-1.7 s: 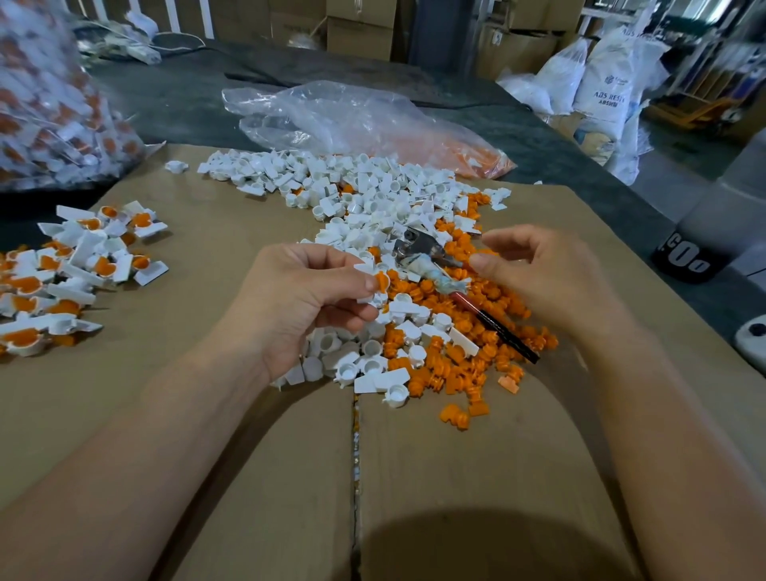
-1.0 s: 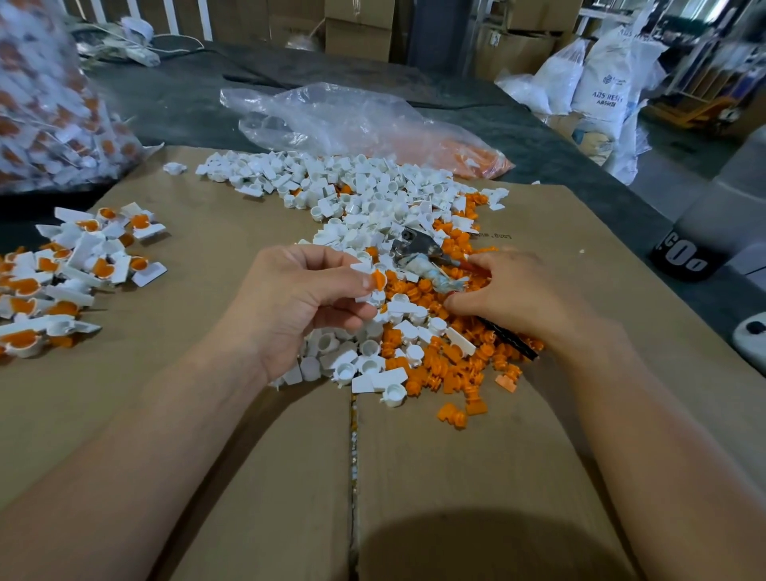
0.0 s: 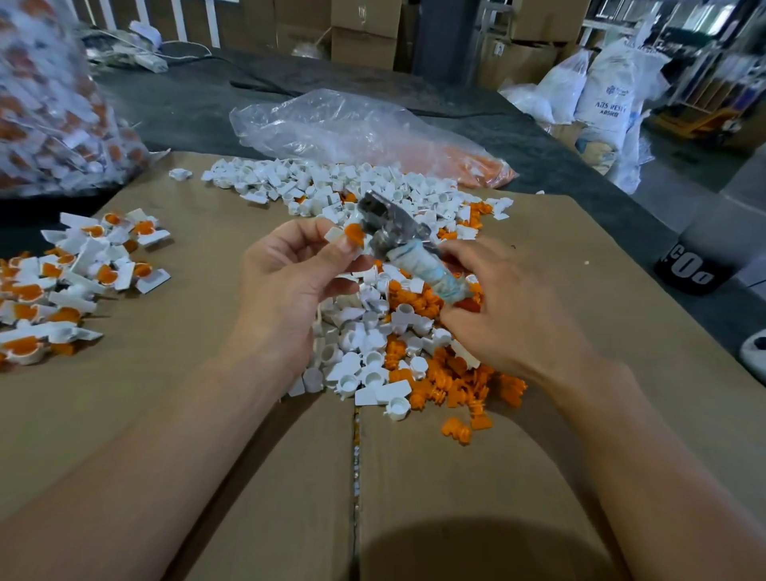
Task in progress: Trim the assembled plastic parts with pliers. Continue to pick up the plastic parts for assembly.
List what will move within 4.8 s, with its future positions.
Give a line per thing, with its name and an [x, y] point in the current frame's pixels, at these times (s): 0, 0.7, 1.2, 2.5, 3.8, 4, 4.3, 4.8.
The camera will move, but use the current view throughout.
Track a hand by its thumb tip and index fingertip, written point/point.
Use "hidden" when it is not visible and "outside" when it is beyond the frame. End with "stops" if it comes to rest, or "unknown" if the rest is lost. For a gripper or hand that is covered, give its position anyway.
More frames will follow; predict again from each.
pliers with red and black handles: [419, 261] [415, 270] [404, 274] [451, 269] [423, 254] stops
assembled white and orange plastic part: [348, 235] [348, 237] [337, 240] hidden [194, 285] stops
white plastic part: hidden hidden hidden hidden [340, 260] [347, 267] [355, 267] [373, 277]
orange plastic cap: hidden hidden hidden hidden hidden hidden [391, 355] [404, 298]
left hand: [357, 241]/[346, 239] [360, 245]/[351, 239] [348, 245]/[339, 246] [191, 266]/[213, 236] [337, 265]/[357, 237] [336, 274]/[362, 245] [351, 287]/[366, 251] [366, 306]/[371, 269]
right hand: [437, 297]/[424, 238] [430, 309]/[417, 282] [422, 310]/[425, 305] [433, 299]/[469, 248] [408, 288]/[405, 264] [388, 344]/[364, 334] [388, 341]/[374, 334] [401, 303]/[385, 274]

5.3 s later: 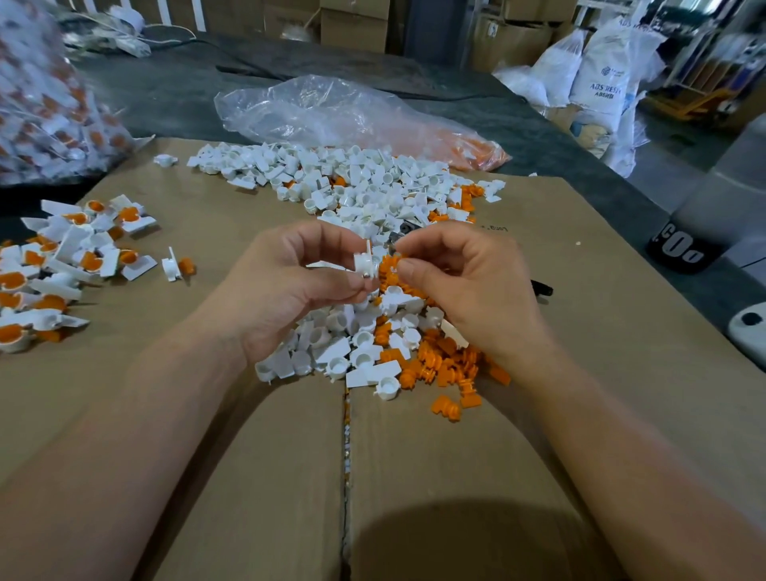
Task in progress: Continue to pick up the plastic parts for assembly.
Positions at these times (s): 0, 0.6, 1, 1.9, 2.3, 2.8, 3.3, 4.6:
white plastic part: [365, 264] [381, 275] [370, 262] [366, 262] [362, 263] [360, 257] [363, 256] [366, 266]
left hand: [362, 293]/[369, 255] [384, 299]/[396, 257] [370, 282]/[386, 243] [376, 286]/[376, 259] [375, 283]/[382, 268] [375, 283]/[374, 264] [379, 281]/[377, 266] [378, 288]/[371, 280]
right hand: [391, 264]/[390, 248] [386, 270]/[392, 264] [383, 272]/[379, 238] [374, 286]/[372, 257] [368, 287]/[369, 254] [370, 280]/[374, 229] [371, 288]/[378, 233] [376, 287]/[366, 256]

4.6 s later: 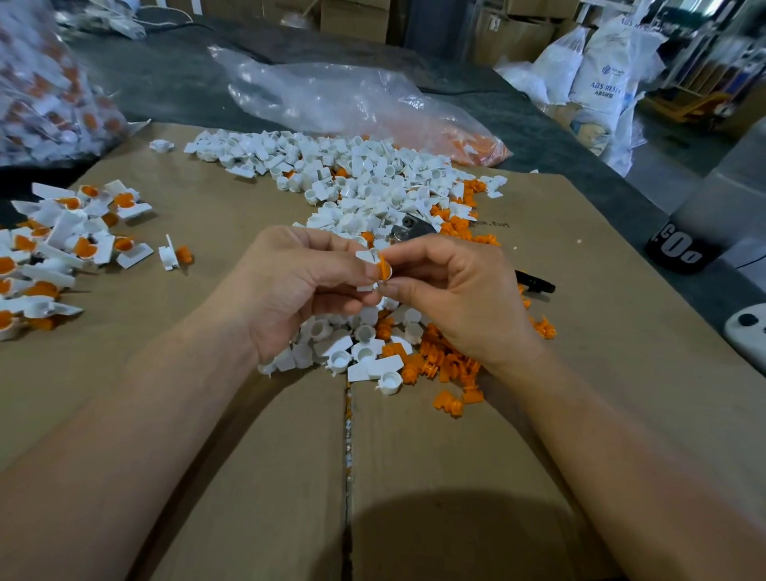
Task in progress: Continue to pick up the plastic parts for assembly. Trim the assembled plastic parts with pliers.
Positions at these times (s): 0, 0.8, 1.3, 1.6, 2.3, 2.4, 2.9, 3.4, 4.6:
pliers with red and black handles: [414, 229] [414, 229] [414, 229] [414, 229] [437, 253] [437, 252] [430, 213] [402, 236] [388, 245]
white plastic part: [370, 260] [368, 261] [362, 254] [356, 249] [352, 246] [348, 241] [319, 209] [319, 200] [313, 212]
orange plastic cap: [384, 270] [384, 274] [376, 262] [370, 254] [366, 249] [364, 244] [336, 204] [335, 194] [328, 211]
left hand: [383, 283]/[375, 274] [380, 284]/[379, 274] [375, 278]/[366, 262] [370, 271]/[366, 259] [368, 266]/[361, 254] [366, 260]/[356, 249] [344, 220]/[329, 219] [344, 211]/[327, 206] [326, 225]/[319, 219]
right hand: [379, 282]/[370, 250] [379, 278]/[375, 228] [416, 251]/[412, 221] [457, 259]/[476, 230] [451, 282]/[467, 242] [454, 282]/[468, 240] [448, 258]/[432, 210] [424, 278]/[408, 226] [416, 280]/[411, 268]

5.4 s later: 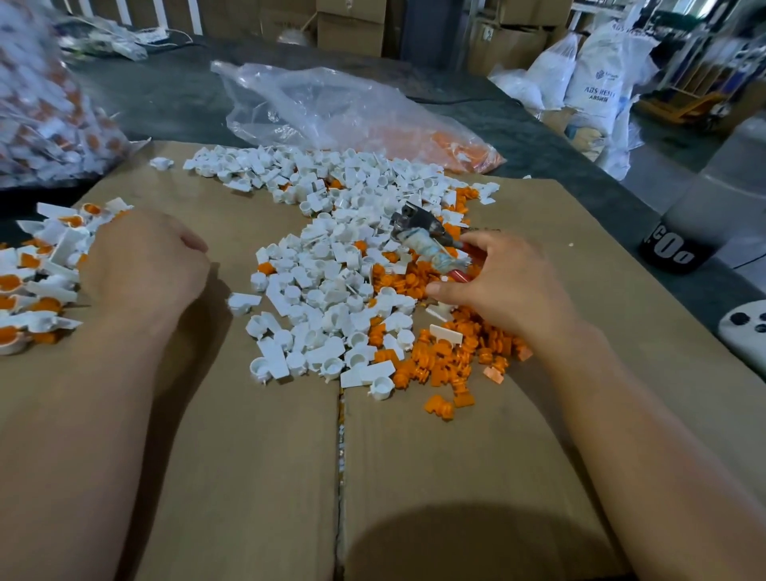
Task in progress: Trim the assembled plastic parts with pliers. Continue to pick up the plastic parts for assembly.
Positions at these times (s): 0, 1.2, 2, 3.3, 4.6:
pliers with red and black handles: [431, 247] [426, 258] [406, 232] stops
white plastic part: hidden [308, 255] [329, 263] [373, 268] [367, 262]
left hand: [198, 259]/[205, 242] [309, 264]/[322, 240] [339, 284]/[333, 222] [378, 297]/[389, 255] [375, 279]/[387, 257]
right hand: [420, 279]/[453, 228] [411, 270]/[442, 230] [366, 330]/[351, 317] [388, 259]/[395, 244] [368, 275]/[377, 247]

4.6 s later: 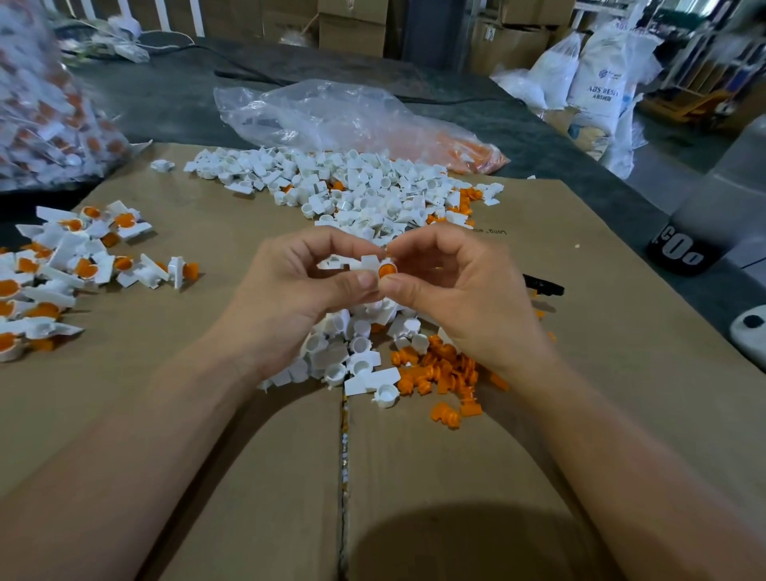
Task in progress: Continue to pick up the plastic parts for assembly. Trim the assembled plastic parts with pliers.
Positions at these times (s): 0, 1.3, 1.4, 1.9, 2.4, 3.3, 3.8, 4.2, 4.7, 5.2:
pliers with red and black handles: [542, 285] [542, 285] [542, 285] [542, 285] [542, 285] [430, 263] [431, 254] [439, 206] [393, 239] [388, 248]
white plastic part: [370, 266] [356, 270] [356, 269] [358, 266] [357, 269] [349, 257] [350, 256] [322, 230] [301, 208] [300, 211]
orange plastic cap: [387, 271] [372, 278] [373, 279] [374, 277] [375, 281] [365, 266] [365, 264] [339, 231] [319, 205] [318, 208]
left hand: [378, 284]/[390, 260] [379, 289]/[368, 288] [376, 291]/[366, 286] [373, 285]/[367, 280] [376, 291]/[369, 289] [368, 273]/[357, 268] [368, 272]/[360, 265] [349, 242]/[335, 242] [329, 214]/[318, 217] [329, 219]/[318, 220]
right hand: [370, 279]/[380, 250] [366, 295]/[362, 257] [368, 293]/[360, 264] [368, 293]/[365, 243] [373, 286]/[368, 235] [437, 309]/[463, 242] [444, 284]/[468, 259] [467, 257]/[453, 212] [424, 283]/[409, 220] [419, 291]/[397, 256]

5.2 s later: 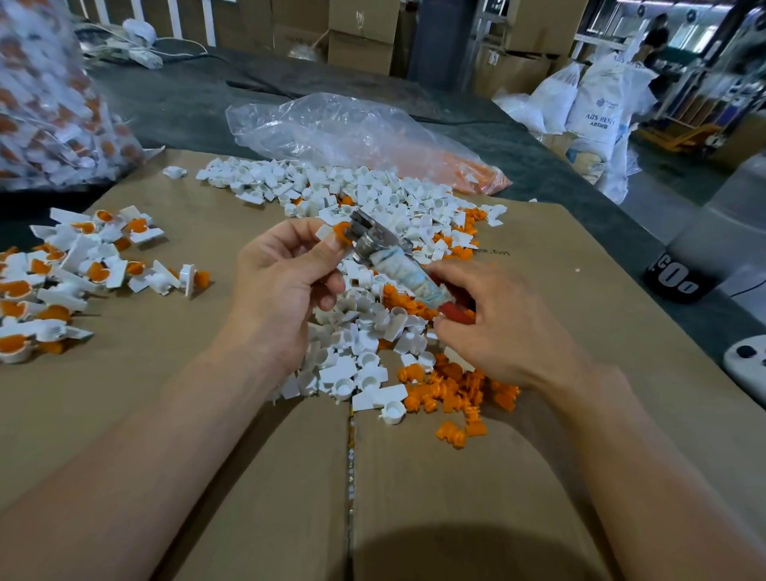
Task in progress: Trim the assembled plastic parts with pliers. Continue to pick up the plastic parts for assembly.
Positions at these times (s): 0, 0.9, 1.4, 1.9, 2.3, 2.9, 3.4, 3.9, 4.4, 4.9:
pliers with red and black handles: [402, 270] [390, 274] [429, 262] [439, 279] [435, 280] [437, 279] [420, 268] stops
white plastic part: [326, 234] [320, 241] [283, 252] [245, 264] [213, 274] stops
orange plastic cap: [342, 231] [334, 236] hidden hidden hidden [208, 285] stops
white plastic part: hidden hidden hidden hidden [302, 310] [346, 269] [370, 286] [384, 292] [394, 302] [393, 301]
orange plastic cap: hidden hidden hidden hidden hidden hidden hidden [432, 257] [404, 294] [403, 293]
left hand: [348, 240]/[337, 240] [332, 246]/[325, 247] [244, 232]/[256, 216] [209, 258]/[225, 236] [308, 314]/[312, 300] [345, 264]/[356, 252] [362, 285]/[377, 270] [375, 292]/[396, 275] [388, 299]/[401, 288] [389, 296]/[402, 290]
right hand: [430, 312]/[408, 276] [414, 313]/[410, 304] [420, 300]/[452, 238] [430, 313]/[465, 254] [422, 316]/[460, 258] [427, 288]/[457, 248] [402, 300]/[398, 287] [430, 256]/[417, 241] [391, 290]/[409, 264] [392, 289]/[413, 273]

